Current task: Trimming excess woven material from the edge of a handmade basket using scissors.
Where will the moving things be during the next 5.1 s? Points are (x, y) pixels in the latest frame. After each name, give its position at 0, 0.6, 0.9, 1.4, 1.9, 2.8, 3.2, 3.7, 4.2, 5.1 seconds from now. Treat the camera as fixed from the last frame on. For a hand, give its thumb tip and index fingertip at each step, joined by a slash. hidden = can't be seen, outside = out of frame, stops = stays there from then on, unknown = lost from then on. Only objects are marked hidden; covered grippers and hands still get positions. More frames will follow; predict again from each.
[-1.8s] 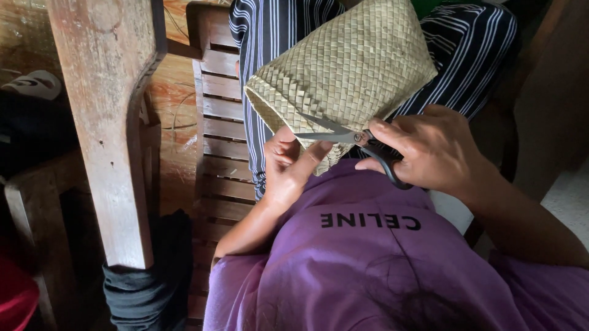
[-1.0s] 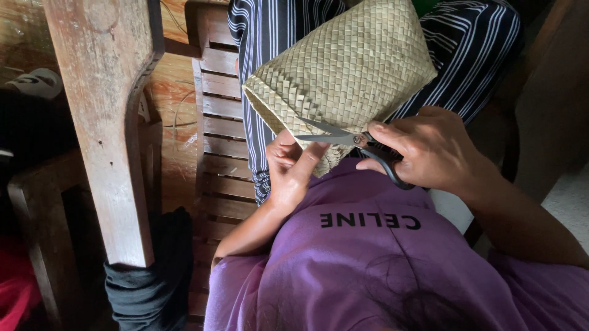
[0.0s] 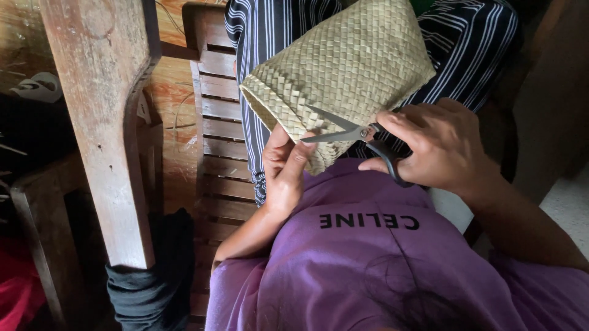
woven straw basket: (339, 78) (335, 77) (336, 85) (334, 83) (332, 90) (331, 90) (333, 87) (336, 86) (341, 84) (341, 78)
black-handled scissors: (364, 133) (360, 131) (357, 132) (361, 133) (357, 134) (357, 135) (358, 134) (360, 132) (375, 126) (393, 82)
left hand: (310, 141)/(311, 126) (304, 144)/(306, 125) (309, 142)/(312, 133) (309, 141)/(312, 133) (307, 142)/(312, 137) (309, 141)/(314, 139) (311, 141)/(314, 136) (313, 139)/(317, 132) (317, 139)/(320, 124) (308, 130)/(310, 103)
right hand: (354, 170)/(379, 119) (345, 167)/(381, 117) (344, 171)/(379, 117) (346, 174)/(384, 117) (344, 174)/(382, 122) (350, 172)/(372, 128) (352, 167)/(377, 135) (356, 164)/(382, 132) (367, 164)/(381, 140) (365, 134)/(405, 77)

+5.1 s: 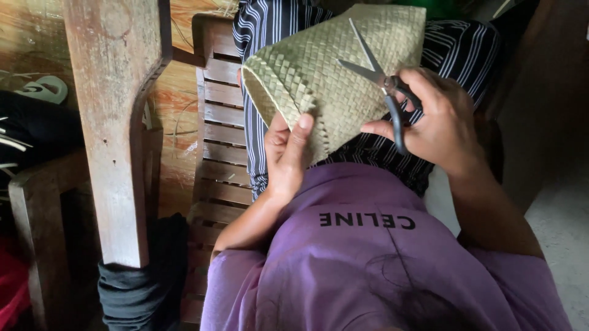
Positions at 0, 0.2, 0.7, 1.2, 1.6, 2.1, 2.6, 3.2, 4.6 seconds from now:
woven straw basket: (337, 75) (332, 71) (323, 54) (331, 53) (327, 78) (335, 87) (330, 84) (332, 72) (338, 68)
black-handled scissors: (385, 84) (374, 83) (350, 103) (359, 111) (352, 120) (353, 123) (366, 104) (365, 108) (397, 76)
left hand: (306, 123)/(309, 98) (278, 103)/(290, 79) (280, 105)/(288, 104) (282, 116)/(293, 98) (287, 115)/(299, 125) (283, 102)/(293, 104) (302, 109)/(306, 87) (310, 93)/(311, 76) (332, 113)/(336, 113)
right hand: (359, 131)/(395, 79) (351, 129)/(381, 87) (345, 134)/(367, 103) (353, 153)/(370, 110) (352, 138)/(370, 111) (346, 146)/(366, 117) (350, 134)/(378, 101) (350, 137)/(375, 104) (351, 110)/(378, 78)

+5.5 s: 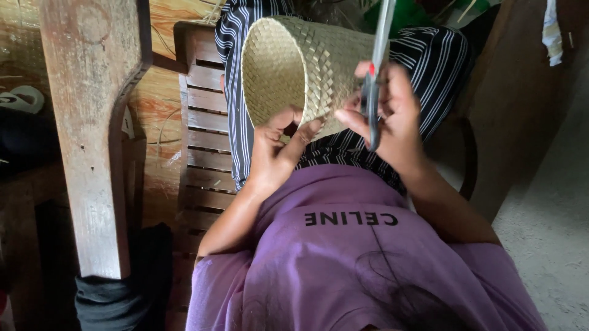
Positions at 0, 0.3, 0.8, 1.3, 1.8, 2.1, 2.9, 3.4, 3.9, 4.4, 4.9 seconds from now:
woven straw basket: (313, 75) (311, 70) (314, 75) (322, 74) (318, 83) (319, 78) (315, 52) (321, 38) (340, 57) (336, 59) outside
black-handled scissors: (373, 72) (395, 49) (378, 26) (356, 37) (386, 46) (412, 18) outside (414, 11) outside (391, 45) (396, 61)
left hand: (324, 120)/(317, 128) (306, 118)/(279, 86) (324, 124)/(315, 93) (329, 126)/(323, 95) (322, 131)/(320, 114) (317, 110)/(299, 84) (288, 85)/(284, 45) (301, 72)/(308, 33) (311, 80)/(335, 40) (337, 50)/(332, 58) (340, 30)/(324, 55)
right hand: (338, 106)/(360, 66) (381, 107)/(407, 86) (336, 112)/(343, 103) (332, 115)/(338, 112) (352, 110)/(353, 105) (361, 87)/(372, 56) (434, 32)/(404, 45) (389, 80)/(428, 57) (395, 43)/outside (371, 103)/(387, 55) (376, 97)/(407, 53)

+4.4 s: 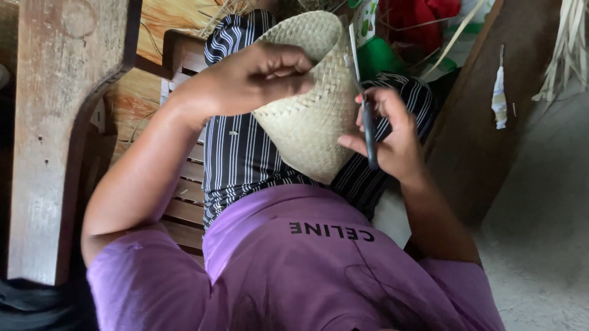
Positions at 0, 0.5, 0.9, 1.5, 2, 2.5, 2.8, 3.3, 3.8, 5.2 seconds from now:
woven straw basket: (309, 99) (334, 54) (325, 81) (322, 90) (322, 93) (322, 93) (322, 93) (322, 96) (313, 94) (316, 104)
black-handled scissors: (361, 94) (364, 108) (352, 118) (349, 125) (349, 126) (348, 126) (348, 126) (348, 128) (345, 131) (340, 139)
left hand: (310, 91)/(306, 97) (312, 77)/(296, 95) (306, 86)/(302, 106) (294, 96)/(294, 117) (298, 100)/(297, 119) (296, 100)/(295, 119) (297, 99)/(294, 118) (299, 105)/(299, 124) (278, 95)/(282, 109) (284, 117)/(275, 84)
right hand: (339, 141)/(357, 101) (344, 137)/(374, 103) (343, 136)/(371, 114) (340, 146)/(365, 115) (340, 149)/(361, 120) (340, 149)/(360, 121) (338, 150)/(360, 123) (338, 152)/(357, 122) (330, 168)/(352, 134) (332, 171)/(354, 149)

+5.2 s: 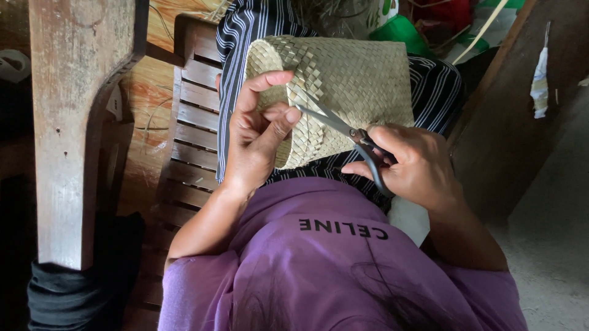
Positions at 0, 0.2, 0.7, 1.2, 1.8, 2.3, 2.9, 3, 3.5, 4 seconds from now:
woven straw basket: (329, 97) (328, 98) (327, 98) (327, 95) (320, 110) (294, 87) (301, 81) (304, 78) (312, 69) (318, 59)
black-handled scissors: (355, 134) (354, 134) (354, 135) (357, 133) (383, 108) (357, 83) (368, 85) (372, 81) (389, 70) (386, 72)
left hand: (295, 112)/(285, 75) (297, 113)/(287, 75) (299, 115)/(288, 76) (298, 112)/(288, 73) (307, 128)/(313, 98) (257, 44)/outside (255, 114)/(265, 91) (262, 114)/(268, 99) (281, 60)/(287, 58) (304, 31)/(296, 43)
right hand: (346, 168)/(369, 145) (346, 167)/(367, 137) (347, 165)/(366, 137) (348, 167)/(367, 141) (368, 147)/(391, 108) (351, 130)/(360, 89) (351, 120)/(363, 91) (356, 117)/(367, 85) (366, 107)/(377, 75) (364, 107)/(377, 72)

